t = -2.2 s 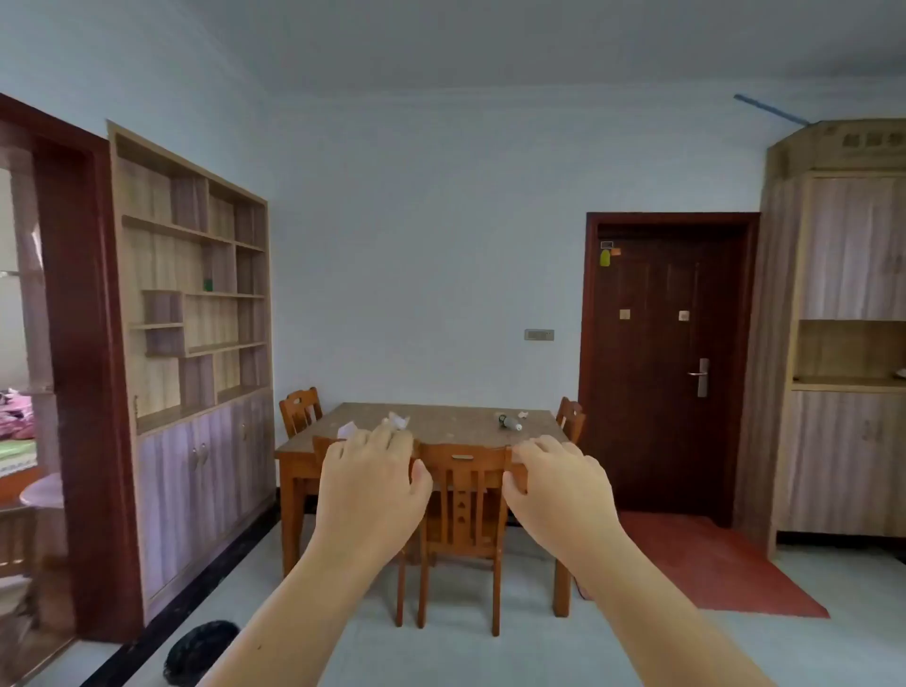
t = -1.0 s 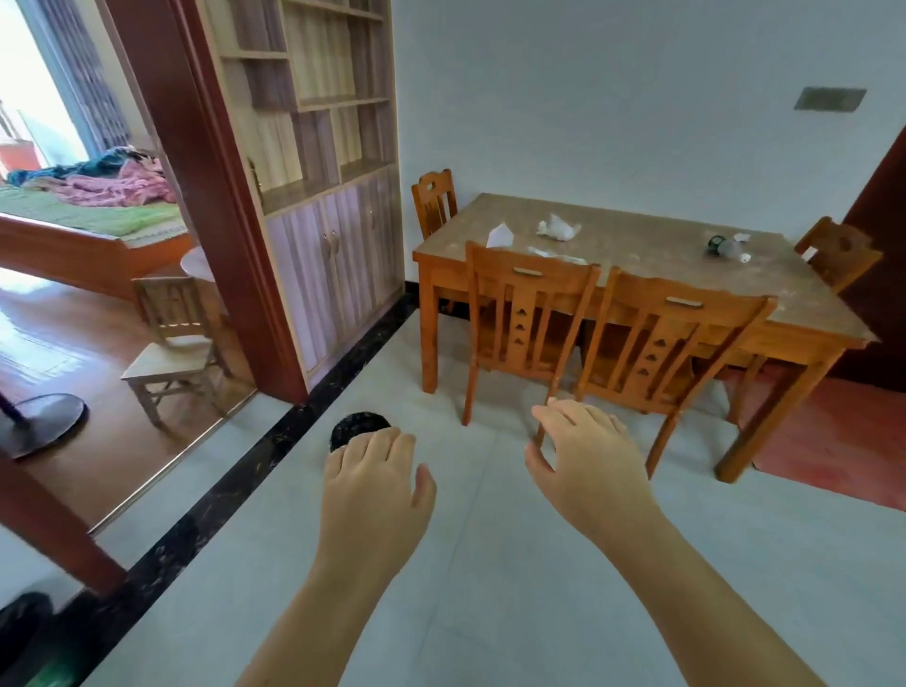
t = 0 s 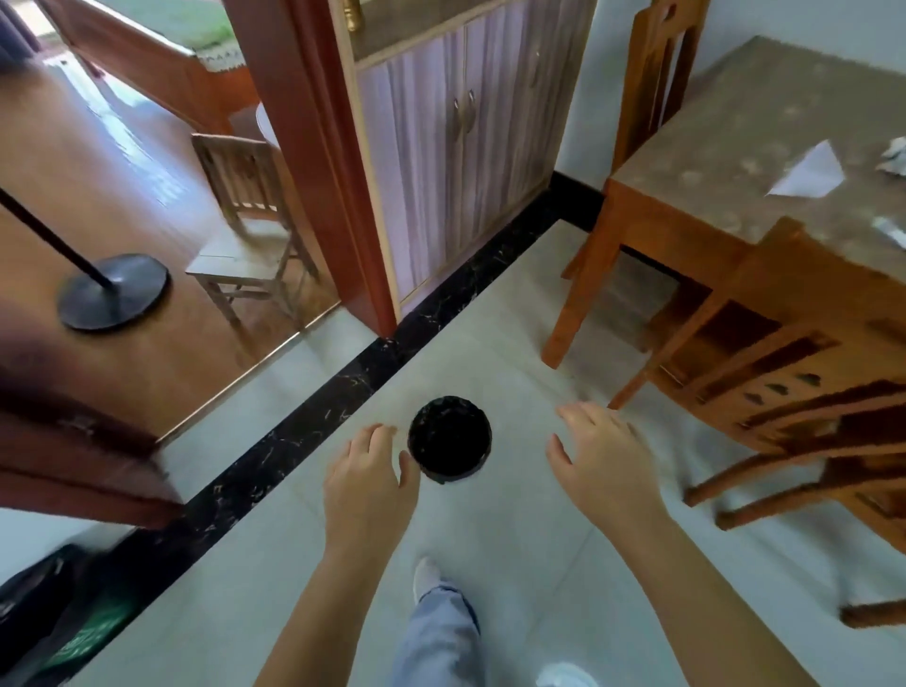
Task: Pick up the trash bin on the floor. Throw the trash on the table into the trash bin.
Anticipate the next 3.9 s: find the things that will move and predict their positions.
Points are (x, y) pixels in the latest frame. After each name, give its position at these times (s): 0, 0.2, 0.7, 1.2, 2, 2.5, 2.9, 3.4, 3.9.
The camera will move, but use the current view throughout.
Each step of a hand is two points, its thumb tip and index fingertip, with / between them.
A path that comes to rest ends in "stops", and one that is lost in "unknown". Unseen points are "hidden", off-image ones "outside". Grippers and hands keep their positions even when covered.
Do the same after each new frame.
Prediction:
trash bin with black liner: (450, 439) (450, 439) (450, 439) (446, 436) (432, 376) (434, 295) (521, 203) (650, 110) (708, 21)
left hand: (400, 465)/(395, 444) (385, 408)/(378, 393) (411, 438)/(401, 432) (414, 456)/(413, 453) (413, 387)/(406, 391) (409, 288)/(394, 298) (475, 178)/(458, 182) (613, 80)/(595, 94) outside/(673, 4)
right hand: (553, 436)/(559, 414) (499, 378)/(504, 363) (476, 421)/(480, 410) (476, 437)/(482, 423) (475, 385)/(483, 368) (532, 309)/(546, 290) (668, 257)/(698, 230) (792, 164)/(822, 144) (783, 108)/(809, 97)

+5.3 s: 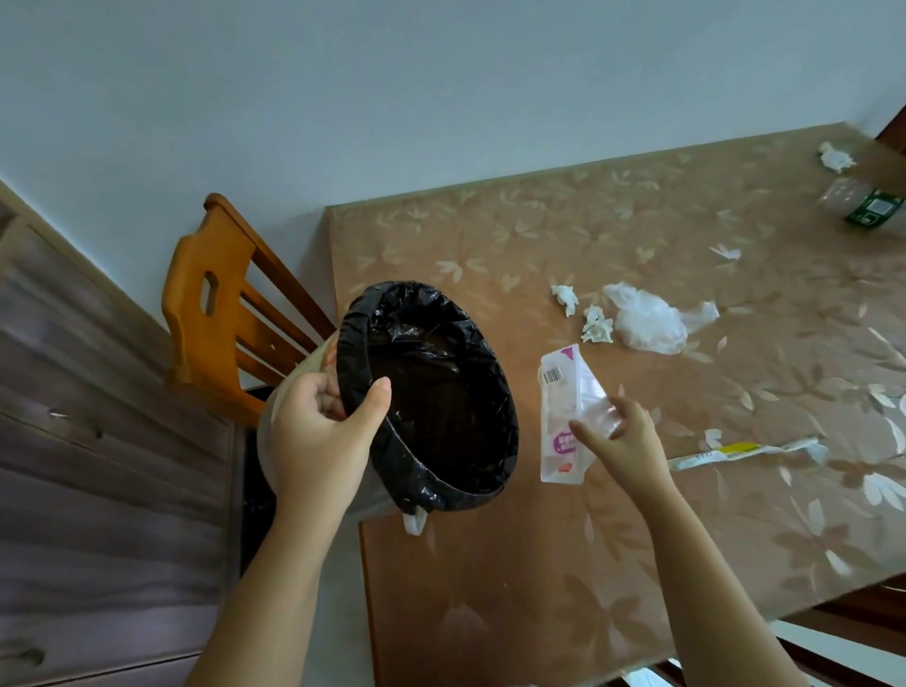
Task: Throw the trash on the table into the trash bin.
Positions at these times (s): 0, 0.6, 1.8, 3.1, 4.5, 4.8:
trash bin with black liner: (411, 401) (451, 386) (612, 308) (472, 329) (536, 228) (530, 241)
clear plastic packet with pink label: (572, 412) (461, 388) (591, 332) (470, 358) (530, 259) (523, 273)
long white and yellow wrapper strip: (743, 452) (743, 452) (745, 447) (474, 326) (567, 246) (565, 261)
crumpled white plastic bag: (651, 320) (651, 320) (651, 320) (651, 320) (636, 316) (645, 300)
left hand: (385, 376)/(356, 395) (428, 363)/(399, 365) (603, 279)/(563, 291) (453, 295)/(423, 312) (528, 202)/(502, 218) (516, 209)/(485, 234)
right hand: (569, 423)/(608, 393) (486, 378)/(522, 329) (695, 445)/(745, 454) (505, 360)/(496, 353) (651, 324)/(650, 315) (660, 302)/(662, 297)

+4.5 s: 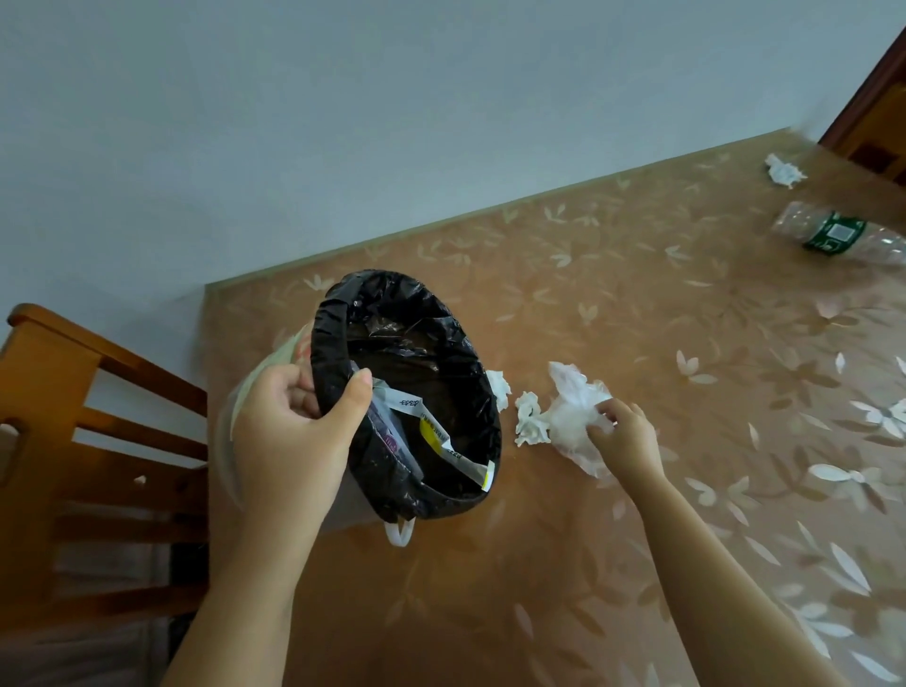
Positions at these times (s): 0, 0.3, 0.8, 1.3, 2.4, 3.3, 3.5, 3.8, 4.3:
trash bin with black liner: (389, 398) (372, 433) (297, 581) (175, 638) (227, 509) outside outside (33, 376) (248, 272)
clear plastic packet with pink label: (392, 433) (373, 472) (297, 631) outside (225, 551) outside outside (22, 419) (235, 299)
long white and yellow wrapper strip: (432, 431) (410, 494) outside outside (177, 618) hidden outside outside (180, 258)
crumpled white plastic bag: (576, 415) (580, 413) (427, 484) hidden hidden hidden hidden hidden hidden
crumpled white tissue: (531, 421) (531, 421) hidden hidden (498, 456) outside outside (28, 368) (243, 268)
left hand: (370, 363)/(335, 389) (334, 401)/(308, 421) (218, 566)/(200, 575) (83, 632)/(89, 638) (159, 497)/(150, 506) outside outside outside (213, 235)/(213, 242)
right hand: (595, 426)/(593, 412) (599, 416)/(601, 406) (449, 469)/(463, 489) (378, 497)/(365, 485) (510, 466)/(505, 464) outside outside (310, 420)/(292, 411) (480, 382)/(502, 376)

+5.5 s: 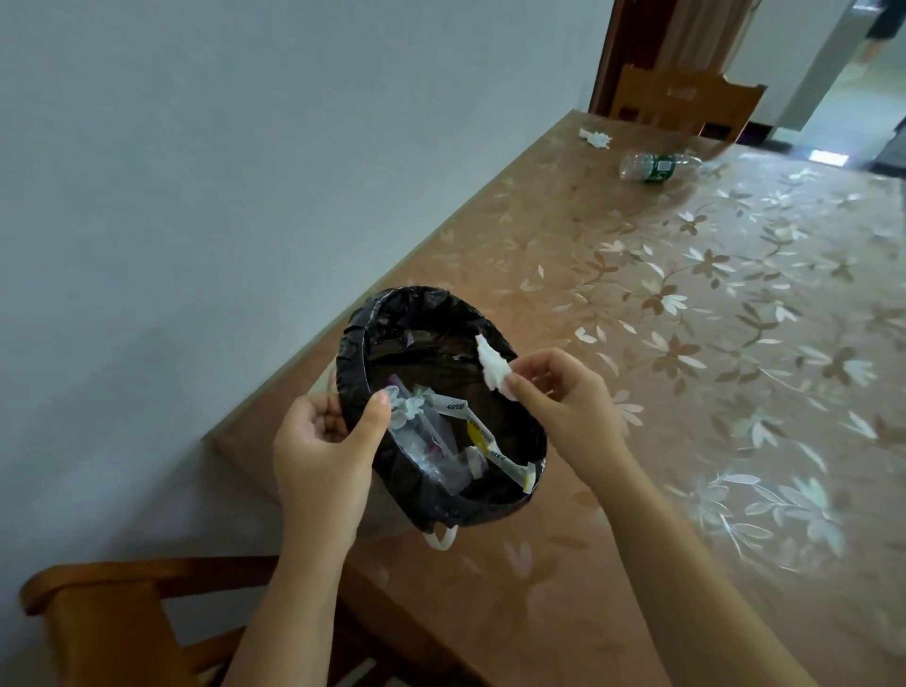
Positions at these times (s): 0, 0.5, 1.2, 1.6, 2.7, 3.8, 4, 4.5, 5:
trash bin with black liner: (430, 409) (480, 514) outside hidden outside outside outside outside outside
clear plastic packet with pink label: (428, 448) (487, 581) outside hidden outside outside outside outside outside
long white and yellow wrapper strip: (477, 432) (539, 552) outside hidden outside outside outside outside outside
crumpled white tissue: (403, 408) (446, 504) outside hidden outside outside outside outside outside
small crumpled white tissue: (494, 365) (465, 521) outside outside outside outside outside outside outside
left hand: (387, 392)/(365, 392) (420, 487)/(401, 486) outside unknown
right hand: (507, 376)/(506, 375) (647, 505)/(645, 479) outside unknown

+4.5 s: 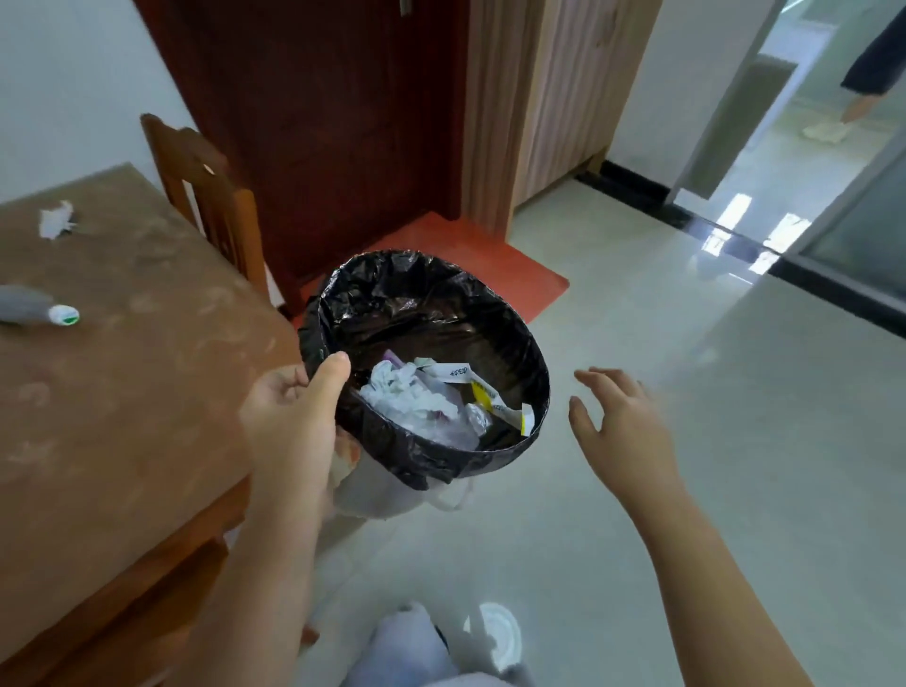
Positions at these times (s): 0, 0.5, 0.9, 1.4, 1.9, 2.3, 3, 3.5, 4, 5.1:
trash bin with black liner: (422, 373) (290, 220) (238, 166) (165, 161) (55, 144) (16, 117) outside (9, 123) (29, 119) (177, 173)
clear plastic packet with pink label: (440, 428) (313, 251) (267, 186) (202, 172) (97, 153) (56, 124) (32, 121) (44, 124) (66, 122) (206, 173)
long white and yellow wrapper strip: (481, 392) (338, 221) (278, 162) (199, 151) (90, 134) (46, 112) (16, 114) (27, 117) (42, 113) (176, 156)
crumpled white tissue: (391, 380) (269, 226) (223, 172) hidden hidden hidden hidden hidden hidden hidden
small crumpled white tissue: (419, 402) (295, 238) (250, 179) (185, 170) (76, 153) (36, 124) (15, 122) (26, 125) (47, 122) (189, 173)
crumpled white tissue scrap: (55, 220) (55, 220) (55, 220) (55, 220) (55, 220) (55, 220) (49, 233) (83, 247) outside (166, 176)
left hand: (336, 350)/(326, 383) (224, 219)/(218, 236) (188, 172)/(191, 187) (118, 173)/(140, 183) (9, 154)/(33, 172) outside/(7, 135) outside outside/(12, 132) (0, 114)/(33, 129) (184, 177)/(216, 178)
right hand: (578, 399)/(579, 375) (417, 235)/(413, 216) (340, 162)/(327, 153) (235, 143)/(216, 137) (130, 140)/(108, 137) (75, 152)/(55, 153) (51, 215)/(29, 215) (86, 223)/(81, 227) outside (129, 181)/(93, 187)

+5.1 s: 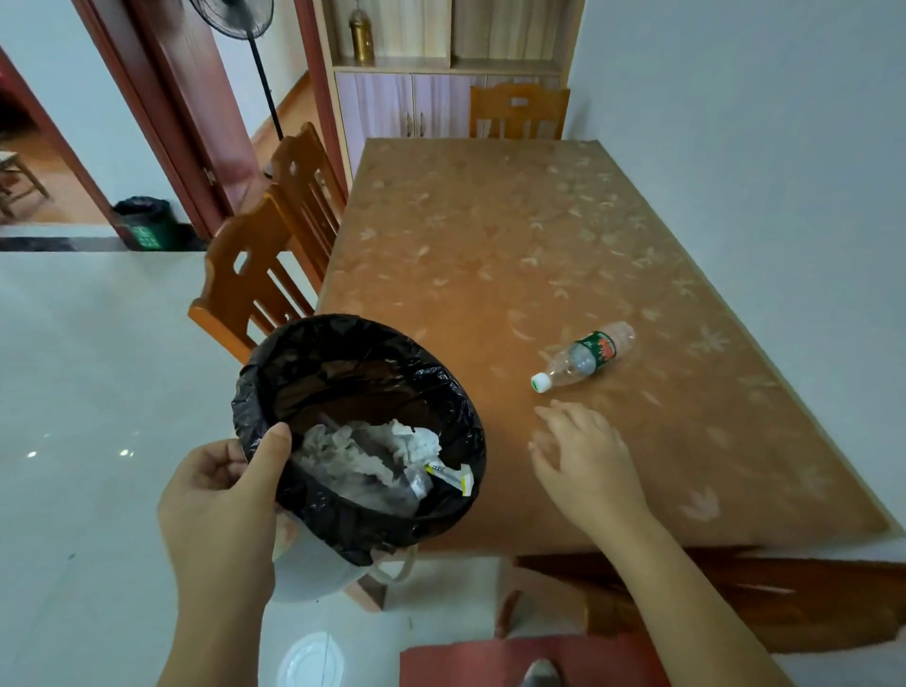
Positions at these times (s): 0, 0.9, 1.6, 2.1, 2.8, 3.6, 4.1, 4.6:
trash bin with black liner: (357, 442) (343, 290) (385, 263) (409, 247) (368, 254) (328, 263) (279, 266) (152, 300)
clear plastic packet with pink label: (365, 487) (336, 317) (379, 286) (403, 268) (362, 279) hidden hidden hidden
long white and yellow wrapper strip: (450, 476) (392, 325) (425, 295) (445, 278) (408, 290) (378, 300) (340, 295) (183, 347)
small crumpled white tissue: (358, 459) (339, 300) (381, 272) (406, 255) (364, 265) hidden hidden hidden
crumpled white tissue scrap: (415, 446) (374, 302) (412, 276) (434, 261) (393, 268) hidden hidden hidden
plastic bottle with green label: (586, 356) (586, 356) (597, 377) (585, 374) (490, 259) (370, 316) (339, 307) (286, 346)
left hand: (275, 422)/(257, 460) (300, 267)/(281, 287) unknown
right hand: (531, 438)/(535, 402) (490, 350)/(504, 336) (526, 363)/(568, 365) (547, 374)/(561, 380) (490, 267)/(498, 258) (384, 264)/(376, 248) (432, 315)/(443, 300) (306, 425)/(332, 414)

